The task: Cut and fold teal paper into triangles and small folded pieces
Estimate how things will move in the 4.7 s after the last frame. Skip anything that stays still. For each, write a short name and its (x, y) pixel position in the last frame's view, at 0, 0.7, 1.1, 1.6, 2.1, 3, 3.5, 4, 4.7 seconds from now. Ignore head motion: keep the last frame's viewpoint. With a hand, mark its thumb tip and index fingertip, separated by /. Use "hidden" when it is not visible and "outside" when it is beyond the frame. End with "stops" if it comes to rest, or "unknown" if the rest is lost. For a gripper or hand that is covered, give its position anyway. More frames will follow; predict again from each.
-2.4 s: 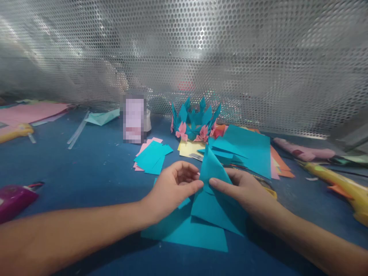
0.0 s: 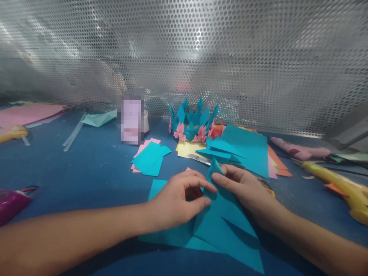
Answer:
folded teal paper triangle: (221, 211) (225, 215) (224, 215) (225, 219) (227, 221) (228, 217) (225, 213) (218, 199) (194, 173)
left hand: (212, 202)/(218, 196) (214, 201)/(220, 203) (213, 205)/(219, 201) (211, 208)/(222, 190) (212, 211)/(224, 192) (211, 204)/(221, 182) (209, 206)/(221, 175) (209, 193)/(214, 155) (184, 159)/(182, 134)
right hand: (212, 174)/(224, 181) (213, 174)/(223, 183) (213, 173)/(219, 182) (214, 171)/(217, 176) (216, 168)/(216, 172) (216, 166)/(217, 174) (214, 170)/(216, 176) (216, 172)/(221, 178) (215, 171)/(220, 180)

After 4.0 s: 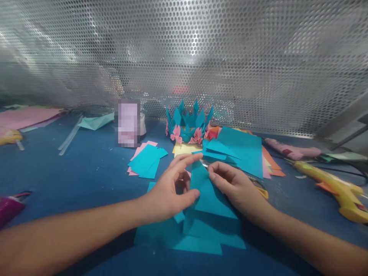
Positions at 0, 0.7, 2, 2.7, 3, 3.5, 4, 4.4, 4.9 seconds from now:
folded teal paper triangle: (208, 199) (186, 175) (194, 195) (186, 197) (188, 210) (186, 206) (193, 185) (192, 190) (190, 189)
left hand: (200, 194)/(205, 157) (177, 161)/(176, 136) (170, 142)/(177, 146) (181, 167)/(187, 160) (190, 185)/(195, 185) (193, 182)/(197, 181) (188, 192)/(191, 195) (192, 182)/(184, 198) (178, 196)/(177, 195)
right hand: (206, 173)/(212, 178) (206, 172)/(212, 181) (211, 204)/(197, 205) (200, 212)/(188, 212) (204, 212)/(190, 215) (207, 209)/(192, 207) (199, 195)/(205, 206) (194, 194)/(198, 197) (196, 191)/(193, 183)

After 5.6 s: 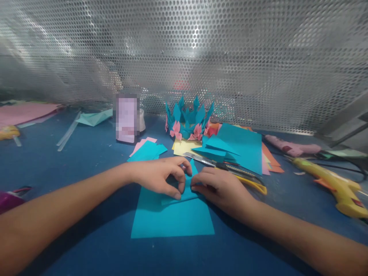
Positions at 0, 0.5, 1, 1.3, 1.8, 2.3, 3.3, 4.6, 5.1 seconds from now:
left hand: (179, 198)/(181, 195) (182, 200)/(184, 198) (182, 197)/(188, 199) (181, 196)/(188, 198) (180, 196)/(192, 194) (180, 195)/(199, 192) (179, 196)/(197, 192) (180, 197)/(196, 194) (185, 205)/(200, 193)
right hand: (195, 186)/(192, 188) (195, 185)/(192, 188) (194, 186)/(191, 188) (203, 194)/(191, 196) (208, 190)/(198, 197) (211, 193)/(197, 197) (204, 202)/(194, 203) (207, 194)/(196, 203) (224, 183)/(220, 199)

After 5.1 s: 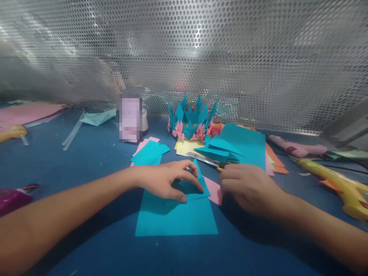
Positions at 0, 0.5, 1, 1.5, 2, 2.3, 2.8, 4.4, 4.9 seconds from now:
yellow and black utility knife: (231, 168) (231, 168) (231, 168) (231, 168) (231, 168) (231, 168) (230, 168) (236, 183) (235, 183)
left hand: (190, 204)/(204, 193) (189, 206)/(205, 183) (188, 207)/(205, 185) (189, 209)/(203, 187) (190, 208)/(206, 186) (191, 206)/(206, 184) (189, 206)/(196, 179) (183, 187)/(198, 186) (183, 187)/(197, 186)
right hand: (228, 183)/(224, 199) (219, 194)/(201, 193) (222, 206)/(201, 195) (220, 216)/(197, 206) (220, 215)/(203, 220) (231, 194)/(233, 210) (222, 169)/(217, 165) (236, 185)/(230, 185) unknown

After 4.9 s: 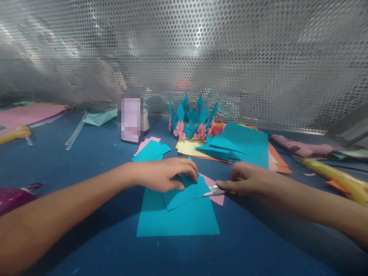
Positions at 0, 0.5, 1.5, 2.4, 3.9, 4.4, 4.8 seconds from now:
yellow and black utility knife: (237, 184) (235, 183) (229, 186) (224, 191) hidden (219, 199) (231, 166)
left hand: (184, 187)/(198, 186) (182, 188)/(189, 188) (169, 190)/(187, 189) (169, 191)/(188, 190) (168, 197)/(188, 190) (168, 199)/(194, 188) (178, 210)/(206, 182)

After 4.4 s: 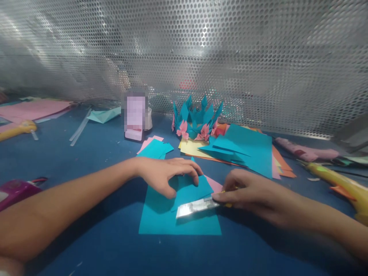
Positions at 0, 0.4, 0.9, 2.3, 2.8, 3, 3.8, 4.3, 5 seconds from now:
folded teal paper triangle: (194, 189) (197, 189) (197, 184) (232, 142) stops
small teal paper strip: hidden hidden (183, 144) hidden (173, 146) stops
yellow and black utility knife: (224, 199) (237, 166) (249, 170) stops
pink paper strip: (214, 186) (214, 186) (214, 186) (214, 186) (223, 188) (222, 190) (188, 146) (161, 153) (157, 154)
square teal paper sheet: (179, 208) (179, 208) (179, 208) (179, 208) (184, 205) (181, 210) (173, 214) stops
left hand: (173, 197)/(199, 188) (183, 208)/(211, 181) (176, 153)/(178, 155) (190, 157)/(193, 149) (212, 213)/(209, 166) (207, 183)/(211, 178) (182, 145)/(175, 154) (161, 148)/(160, 146) (192, 176)/(188, 179)
right hand: (236, 201)/(214, 198) (237, 168)/(227, 163) (225, 207)/(205, 198) (226, 196)/(213, 173) (230, 190)/(222, 173) (233, 191)/(225, 187) (229, 184)/(218, 184) (224, 185)/(219, 191) (221, 184)/(217, 189)

